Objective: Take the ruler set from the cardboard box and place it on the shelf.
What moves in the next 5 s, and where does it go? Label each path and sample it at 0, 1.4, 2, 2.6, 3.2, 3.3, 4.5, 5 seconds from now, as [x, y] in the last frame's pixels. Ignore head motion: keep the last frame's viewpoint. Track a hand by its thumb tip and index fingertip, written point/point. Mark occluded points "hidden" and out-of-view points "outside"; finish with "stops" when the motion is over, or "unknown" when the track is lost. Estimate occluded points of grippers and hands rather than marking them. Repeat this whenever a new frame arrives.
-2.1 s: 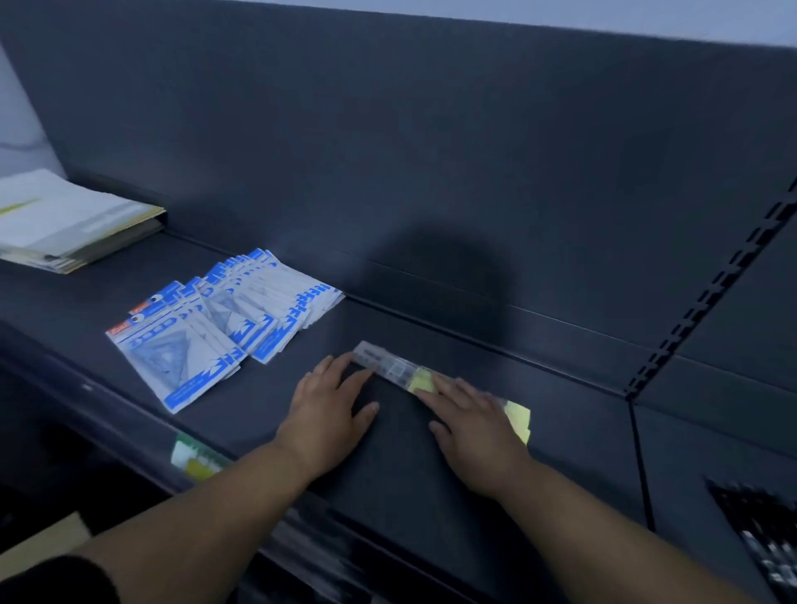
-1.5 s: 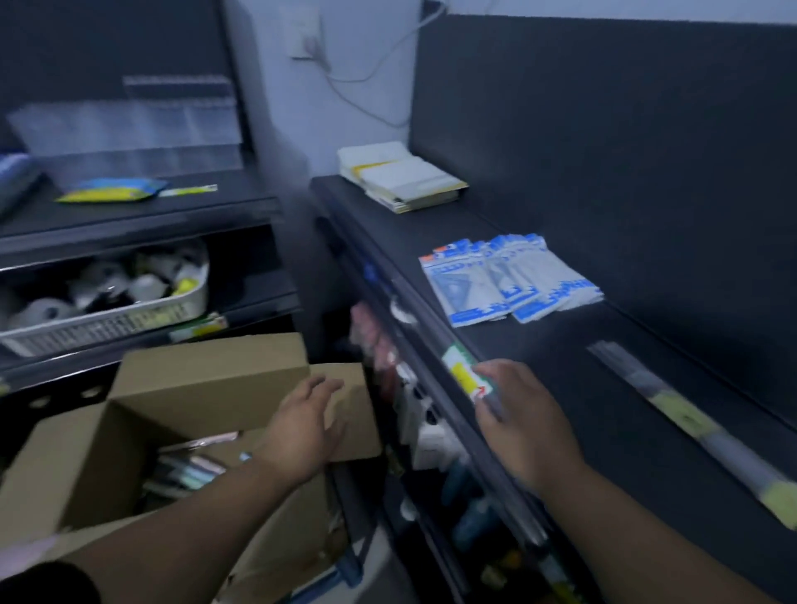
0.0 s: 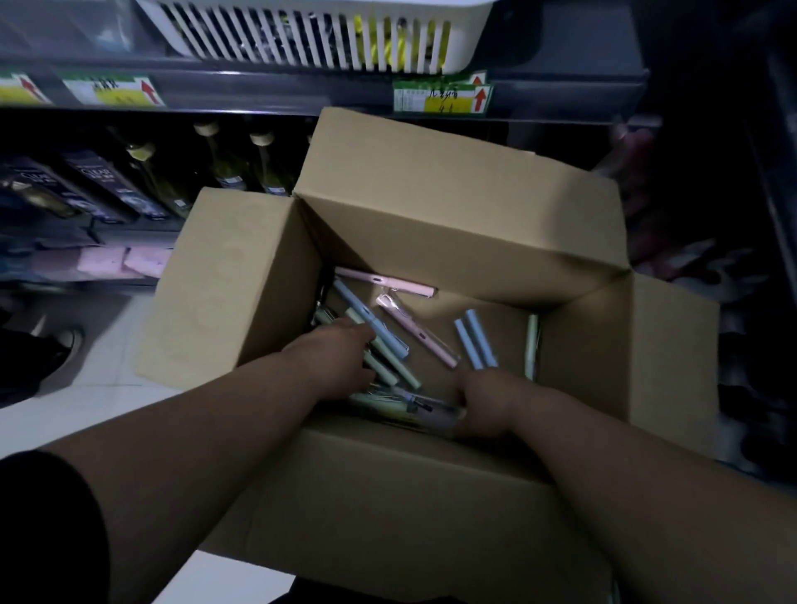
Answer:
bundle of clear rulers with yellow tags: [405, 408] [469, 286] [627, 315] hidden hidden hidden hidden hidden
left hand: [374, 368]/[373, 330] [460, 280]/[464, 247] [597, 242]/[557, 230] unknown
right hand: [444, 428]/[458, 397] [495, 278]/[487, 258] [734, 227]/[714, 225] unknown

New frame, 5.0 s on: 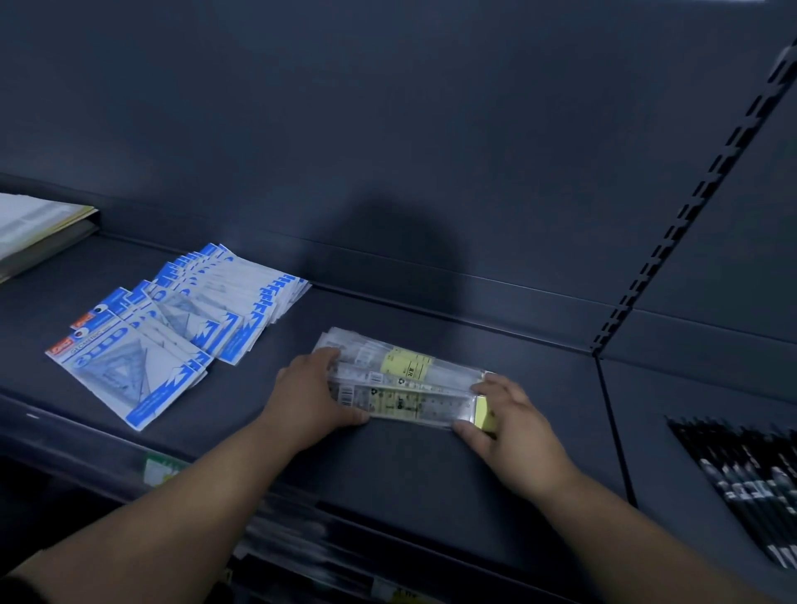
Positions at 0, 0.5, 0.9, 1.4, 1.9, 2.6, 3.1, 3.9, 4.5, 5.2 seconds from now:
clear ruler pack with yellow tag: [405, 362] [415, 359] [410, 362] [425, 381] stops
bundle of clear rulers with yellow tags: [398, 399] [406, 388] [400, 395] [410, 378] stops
left hand: [369, 416]/[337, 347] [364, 392]/[347, 320] [373, 392]/[341, 334] outside outside outside outside outside outside outside
right hand: [455, 421]/[468, 383] [458, 419]/[479, 369] [440, 419]/[458, 363] [198, 589]/[187, 512] outside outside outside outside outside outside

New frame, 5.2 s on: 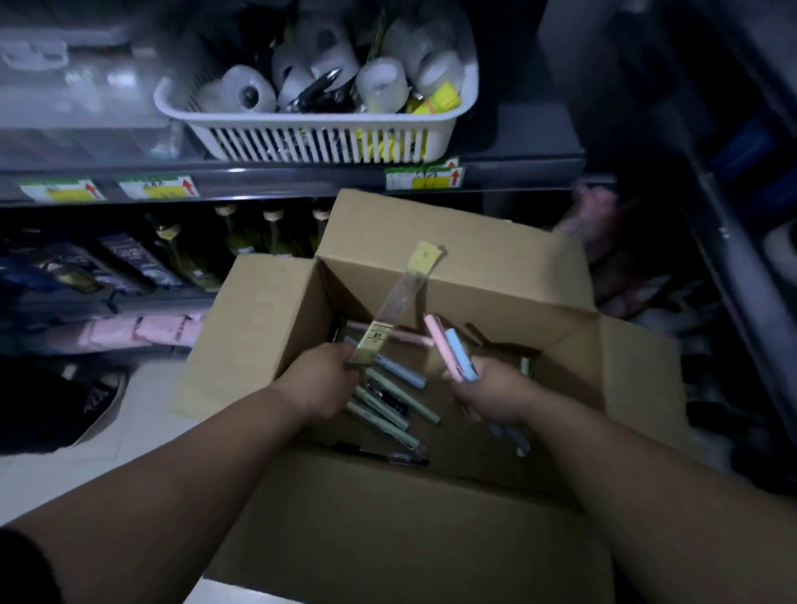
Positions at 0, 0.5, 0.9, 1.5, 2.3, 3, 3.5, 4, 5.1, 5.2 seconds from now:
single clear ruler with yellow tag: [384, 326] [657, 352] hidden hidden hidden hidden hidden hidden hidden hidden
light blue pens: [481, 389] outside hidden hidden hidden hidden hidden hidden hidden hidden
pink pen: [448, 359] outside hidden hidden hidden hidden hidden hidden hidden hidden
left hand: [358, 368]/[363, 360] [597, 379]/[626, 383] unknown
right hand: [452, 387]/[447, 384] outside unknown

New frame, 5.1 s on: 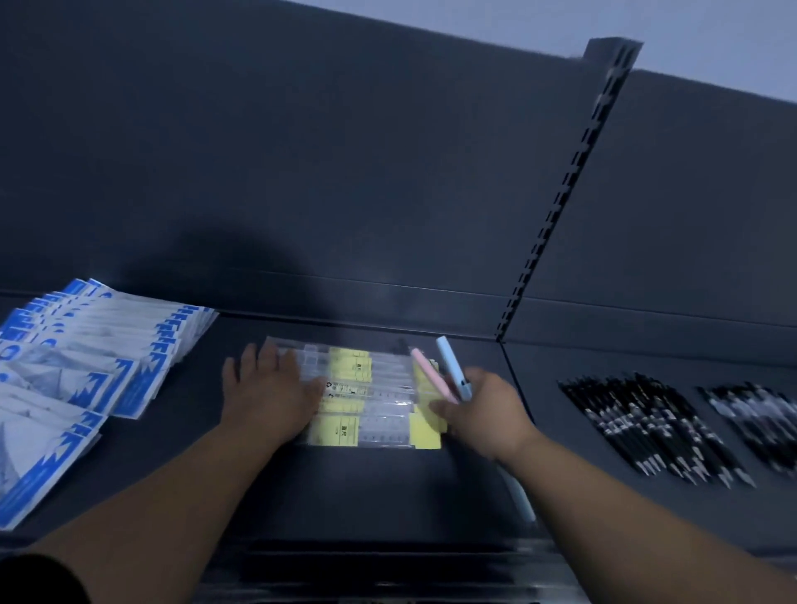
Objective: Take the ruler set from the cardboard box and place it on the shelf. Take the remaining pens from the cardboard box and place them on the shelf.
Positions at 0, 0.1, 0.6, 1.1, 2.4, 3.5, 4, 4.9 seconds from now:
bundle of clear rulers with yellow tags: [349, 392] [351, 393] [293, 380] stops
single clear ruler with yellow tag: [339, 430] [348, 431] [551, 556] hidden hidden hidden hidden hidden
light blue pens: [482, 423] [506, 428] outside outside outside outside outside hidden
pink pen: [441, 384] [459, 381] outside outside outside hidden hidden hidden
left hand: [322, 371]/[293, 344] [358, 369]/[336, 338] outside outside outside outside outside outside
right hand: [433, 397]/[448, 392] [450, 395]/[464, 390] outside outside outside outside outside outside

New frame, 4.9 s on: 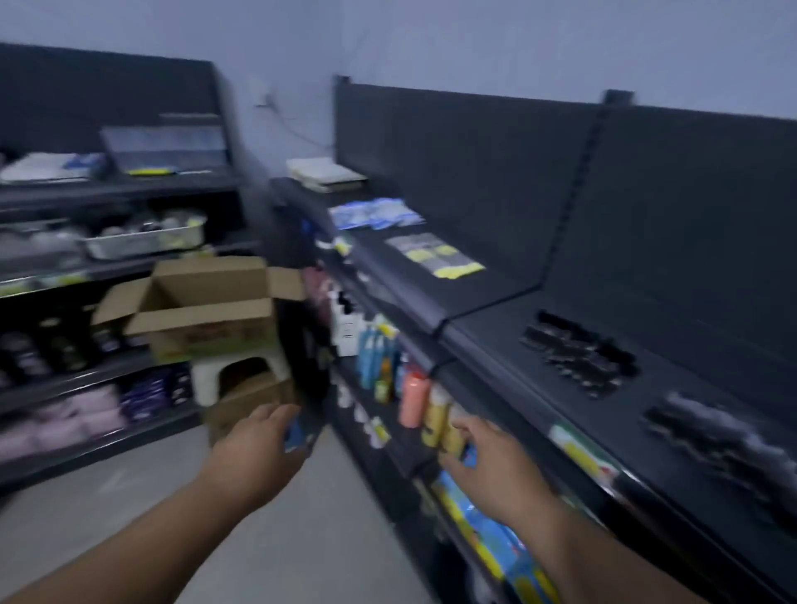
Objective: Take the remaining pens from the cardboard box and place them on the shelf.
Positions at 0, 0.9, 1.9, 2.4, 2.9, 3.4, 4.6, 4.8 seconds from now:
bunch of blue, green and pink pens: hidden hidden [183, 290] [189, 306] [194, 299] [177, 311] [195, 263] [219, 250]
pale green pen: hidden hidden [269, 315] [269, 315] [269, 315] hidden [230, 270] [253, 261]
left hand: [309, 440]/[302, 400] [184, 365]/[163, 352] [179, 293]/[179, 280] [183, 307]/[175, 300] [199, 302]/[199, 317] [180, 312]/[181, 316] [210, 269]/[214, 271] [237, 258]/[240, 258]
right hand: [441, 454]/[449, 424] [296, 344]/[300, 332] [207, 314]/[213, 303] [204, 336]/[210, 324] [199, 320]/[202, 321] [250, 320]/[259, 312] [224, 264]/[223, 269] [248, 251]/[246, 256]

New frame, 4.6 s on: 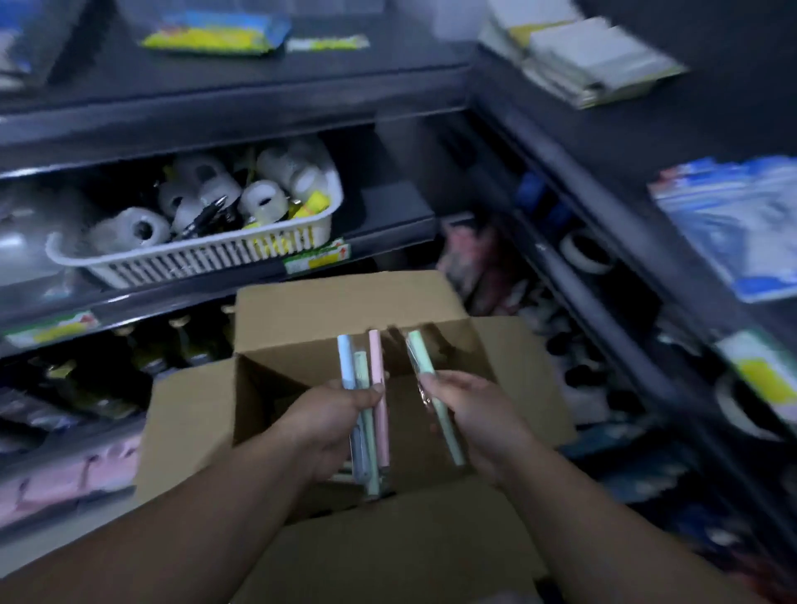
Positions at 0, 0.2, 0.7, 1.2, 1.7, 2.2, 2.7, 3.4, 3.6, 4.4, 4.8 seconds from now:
bunch of blue, green and pink pens: [365, 408] [488, 471] hidden hidden hidden hidden hidden hidden hidden hidden hidden
pale green pen: [436, 396] [567, 475] hidden hidden hidden hidden hidden hidden hidden hidden hidden
left hand: [384, 388]/[392, 389] [506, 440]/[512, 438] unknown
right hand: [420, 377]/[415, 385] [554, 441]/[542, 450] unknown

